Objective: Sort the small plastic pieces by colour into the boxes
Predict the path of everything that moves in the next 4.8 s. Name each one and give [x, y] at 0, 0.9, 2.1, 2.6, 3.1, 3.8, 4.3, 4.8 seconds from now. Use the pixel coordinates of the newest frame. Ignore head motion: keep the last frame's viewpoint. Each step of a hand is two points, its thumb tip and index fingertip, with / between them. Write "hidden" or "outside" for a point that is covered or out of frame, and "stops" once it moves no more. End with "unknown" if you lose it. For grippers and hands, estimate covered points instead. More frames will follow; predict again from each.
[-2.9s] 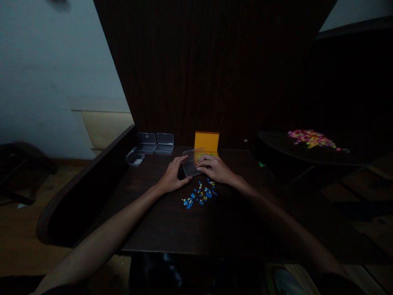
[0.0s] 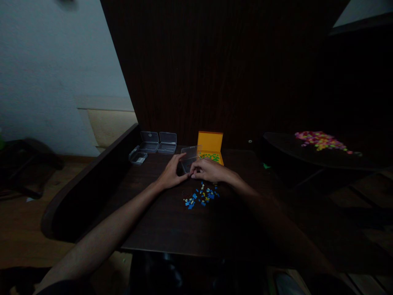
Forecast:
clear plastic hinged box: [189, 160] [194, 166] [190, 160] [191, 162] [194, 166] stops
right hand: [193, 177]/[192, 176] [195, 167]/[192, 167] [187, 191]/[181, 194] [186, 192]/[183, 196] [199, 167]/[197, 168] [191, 171]/[188, 174] [194, 173]/[190, 173] [188, 195]/[182, 197]

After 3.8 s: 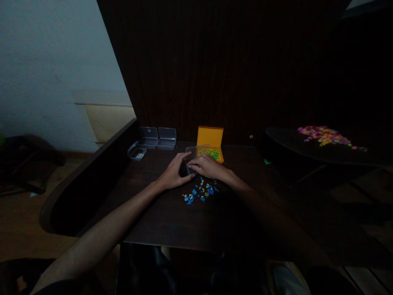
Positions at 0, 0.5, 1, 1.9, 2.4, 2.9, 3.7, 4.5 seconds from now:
right hand: [190, 167]/[188, 170] [193, 169]/[189, 169] [187, 190]/[181, 192] [187, 188]/[184, 190] [200, 165]/[197, 165] [203, 160]/[199, 159] [211, 169]/[204, 167] [215, 194]/[214, 193]

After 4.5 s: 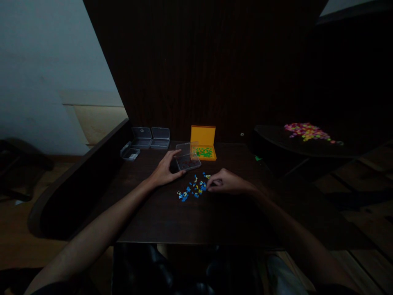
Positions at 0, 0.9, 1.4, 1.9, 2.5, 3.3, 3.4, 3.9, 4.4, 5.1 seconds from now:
clear plastic hinged box: [187, 158] [200, 169] [190, 159] [191, 160] [194, 163] [199, 167] [197, 165] [193, 161] [192, 161] [200, 170]
left hand: [185, 171]/[181, 151] [196, 184]/[196, 161] [188, 172]/[183, 152] [188, 173]/[184, 152] [191, 176]/[188, 154] [193, 181]/[193, 159] [192, 179]/[191, 157] [189, 174]/[185, 153] [190, 174]/[186, 153] [195, 183]/[197, 161]
right hand: [209, 190]/[207, 190] [211, 171]/[208, 170] [204, 184]/[199, 182] [200, 187]/[196, 183] [207, 171]/[207, 171] [209, 169]/[207, 169] [209, 169]/[208, 169] [200, 183]/[198, 182] [201, 183]/[201, 184] [209, 172]/[208, 174]

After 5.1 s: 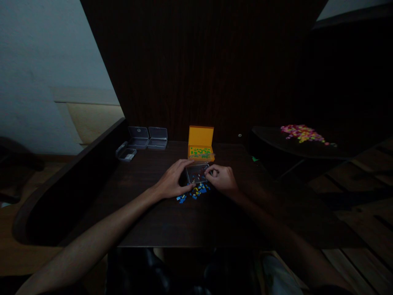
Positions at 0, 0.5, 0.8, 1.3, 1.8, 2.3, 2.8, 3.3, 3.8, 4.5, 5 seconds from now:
clear plastic hinged box: [198, 171] [199, 172] [198, 172] [190, 162] [188, 161] [189, 161] [195, 167] [196, 170] [196, 170] [195, 168] [195, 167]
left hand: [193, 185]/[195, 162] [194, 186]/[196, 164] [194, 187]/[196, 163] [186, 174]/[184, 154] [186, 174]/[183, 153] [186, 174]/[184, 154] [190, 181]/[190, 160] [191, 184]/[194, 162] [190, 183]/[193, 162] stops
right hand: [207, 174]/[206, 175] [204, 176]/[205, 175] [204, 174]/[206, 172] [203, 174]/[202, 174] [197, 181]/[195, 179] [198, 180]/[198, 181] [204, 171]/[204, 172] [203, 175]/[203, 177] [206, 173]/[203, 175] [208, 179]/[201, 176] [208, 179]/[203, 179]

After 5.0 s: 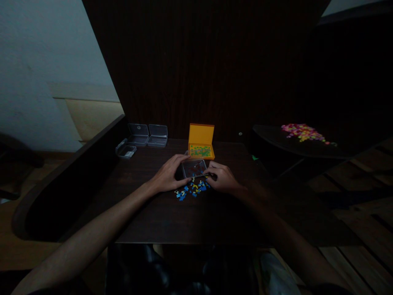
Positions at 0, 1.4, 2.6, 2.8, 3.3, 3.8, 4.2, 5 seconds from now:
clear plastic hinged box: [195, 165] [194, 164] [193, 163] [187, 157] [185, 155] [186, 156] [190, 159] [196, 167]
left hand: [190, 179]/[191, 157] [189, 179]/[190, 156] [189, 176]/[188, 154] [185, 170]/[182, 150] [184, 168]/[180, 148] [184, 169]/[180, 149] [187, 172]/[185, 151] [192, 181]/[194, 158]
right hand: [208, 177]/[203, 177] [207, 178]/[199, 168] [207, 173]/[202, 168] [202, 176]/[199, 174] [195, 179]/[191, 178] [197, 180]/[195, 180] [200, 168]/[200, 169] [202, 169]/[201, 171]

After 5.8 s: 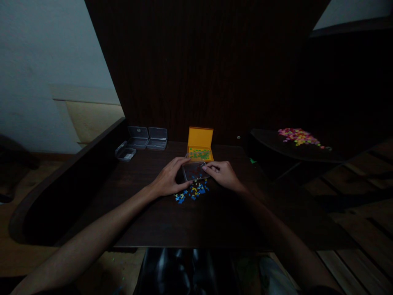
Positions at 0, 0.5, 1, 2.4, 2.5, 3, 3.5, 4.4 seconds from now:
clear plastic hinged box: [195, 168] [188, 162] [188, 163] [190, 164] [190, 164] [190, 164] [191, 165] [196, 171]
left hand: [191, 182]/[192, 160] [185, 174]/[183, 154] [185, 175]/[183, 155] [186, 177]/[185, 157] [186, 177]/[185, 157] [186, 177]/[186, 157] [187, 178]/[187, 158] [192, 184]/[194, 163]
right hand: [204, 168]/[203, 171] [202, 188]/[199, 187] [202, 192]/[198, 191] [202, 183]/[200, 184] [202, 185]/[200, 185] [199, 188]/[196, 188] [198, 186]/[197, 184] [202, 175]/[201, 174]

